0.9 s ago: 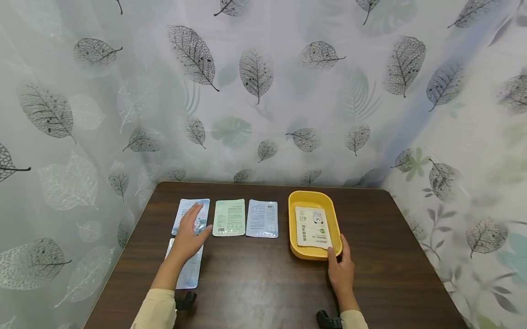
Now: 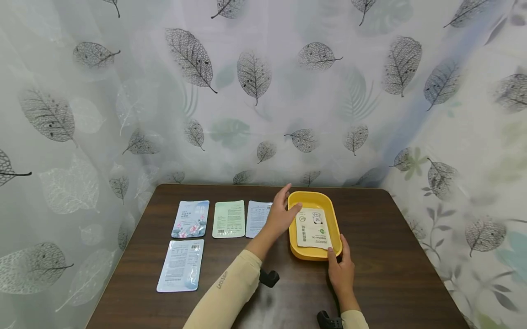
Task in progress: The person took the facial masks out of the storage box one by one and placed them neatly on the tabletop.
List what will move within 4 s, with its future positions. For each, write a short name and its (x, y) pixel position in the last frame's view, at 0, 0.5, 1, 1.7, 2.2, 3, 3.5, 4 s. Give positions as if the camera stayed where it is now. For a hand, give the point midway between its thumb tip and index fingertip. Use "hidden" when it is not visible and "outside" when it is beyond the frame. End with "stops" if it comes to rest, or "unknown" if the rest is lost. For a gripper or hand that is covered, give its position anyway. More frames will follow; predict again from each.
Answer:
cream facial mask packet with cartoon print: (312, 228) (313, 229) (313, 229) (315, 225) (315, 215) (289, 190) (252, 200) (224, 237)
left hand: (298, 193) (317, 212) (318, 219) (318, 218) (311, 209) (281, 185) (243, 196) (218, 231)

